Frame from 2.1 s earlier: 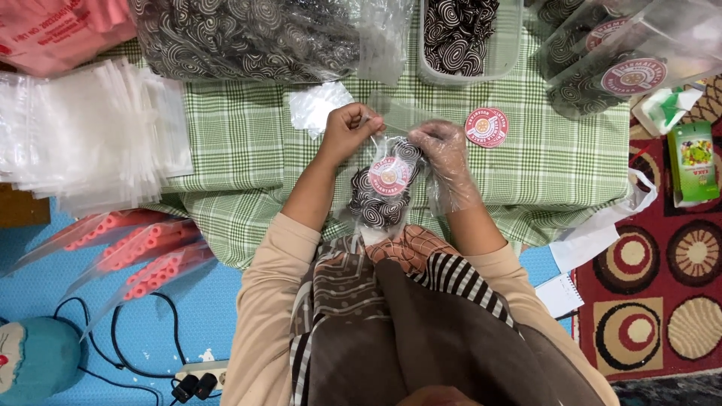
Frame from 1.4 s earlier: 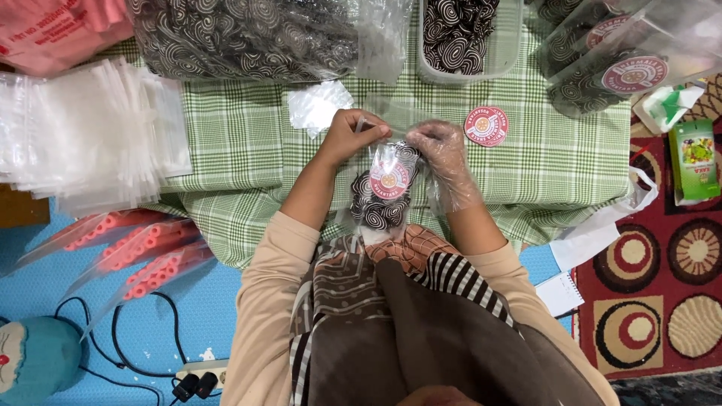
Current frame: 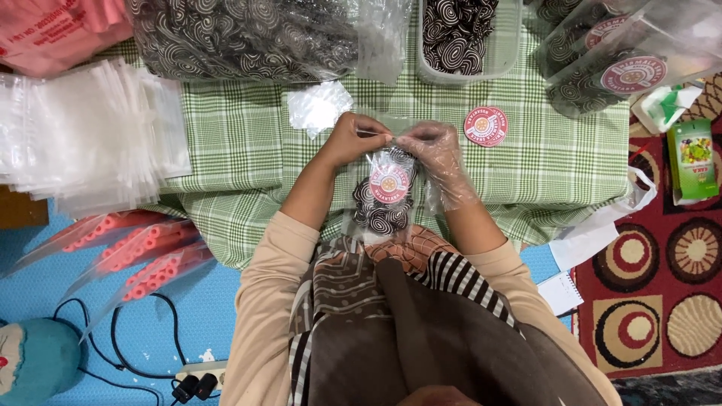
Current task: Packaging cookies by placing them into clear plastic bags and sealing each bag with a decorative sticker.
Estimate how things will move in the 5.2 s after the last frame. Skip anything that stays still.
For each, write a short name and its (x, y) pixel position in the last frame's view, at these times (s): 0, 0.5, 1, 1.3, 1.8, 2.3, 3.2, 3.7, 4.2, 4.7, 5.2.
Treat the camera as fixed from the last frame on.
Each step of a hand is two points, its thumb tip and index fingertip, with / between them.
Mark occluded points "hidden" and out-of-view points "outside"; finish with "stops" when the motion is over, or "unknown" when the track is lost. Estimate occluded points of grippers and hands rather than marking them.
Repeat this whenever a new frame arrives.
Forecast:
clear pouch of swirl cookies with pink sticker: (389, 184) (389, 184) (389, 183) (389, 182) (388, 177) (392, 176) (392, 168) (407, 151) (367, 117) (342, 93) (346, 83)
left hand: (387, 140)/(389, 132) (388, 145)/(390, 140) (389, 142)/(389, 136) (388, 139)/(386, 133) (384, 132)/(382, 128) (380, 128)/(378, 125) (372, 111)/(363, 126) (401, 184)/(399, 133) (387, 147)/(366, 114) (377, 124)/(344, 97) (381, 130)/(355, 100)
right hand: (388, 145)/(400, 140) (389, 143)/(403, 139) (391, 144)/(398, 140) (394, 140)/(401, 137) (398, 137)/(408, 136) (410, 135)/(426, 134) (429, 123)/(435, 134) (466, 104)/(465, 121) (496, 93)/(476, 93) (393, 134)/(388, 129) (395, 136)/(395, 138)

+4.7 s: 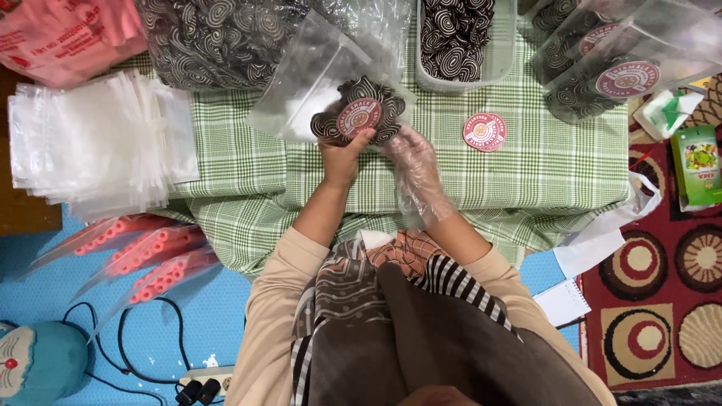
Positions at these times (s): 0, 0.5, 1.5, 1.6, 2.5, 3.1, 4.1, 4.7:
clear pouch of swirl cookies with pink sticker: (344, 99) (348, 89) (358, 97) (360, 94) (397, 120) (399, 124) (423, 115) (432, 120)
left hand: (379, 129)/(347, 103) (384, 135)/(358, 106) (387, 156)/(373, 121) (385, 150)/(370, 117) (393, 154)/(384, 127) (398, 155)/(389, 129) (404, 172)/(395, 130) (398, 169)/(394, 132)
right hand: (393, 138)/(389, 134) (397, 140)/(397, 142) (403, 144)/(421, 142) (407, 145)/(416, 131) (390, 153)/(406, 127) (393, 154)/(410, 130) (417, 128)/(433, 110) (441, 110)/(456, 95)

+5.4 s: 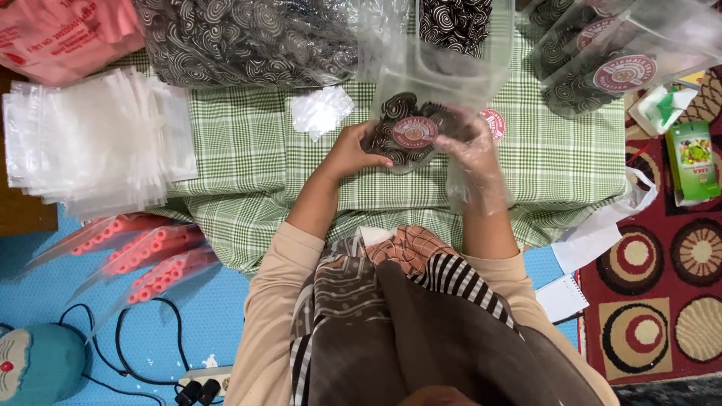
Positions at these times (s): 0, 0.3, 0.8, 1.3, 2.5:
clear pouch of swirl cookies with pink sticker: (424, 118) (426, 121) (456, 120) (638, 121) (643, 107)
left hand: (394, 169)/(389, 131) (394, 170)/(389, 132) (388, 152)/(388, 133) (326, 130)/(324, 117) (335, 134)/(333, 122)
right hand: (435, 137)/(435, 106) (471, 105)/(477, 108) (502, 108)/(502, 115) (706, 131)/(699, 126) (580, 125)/(703, 146)

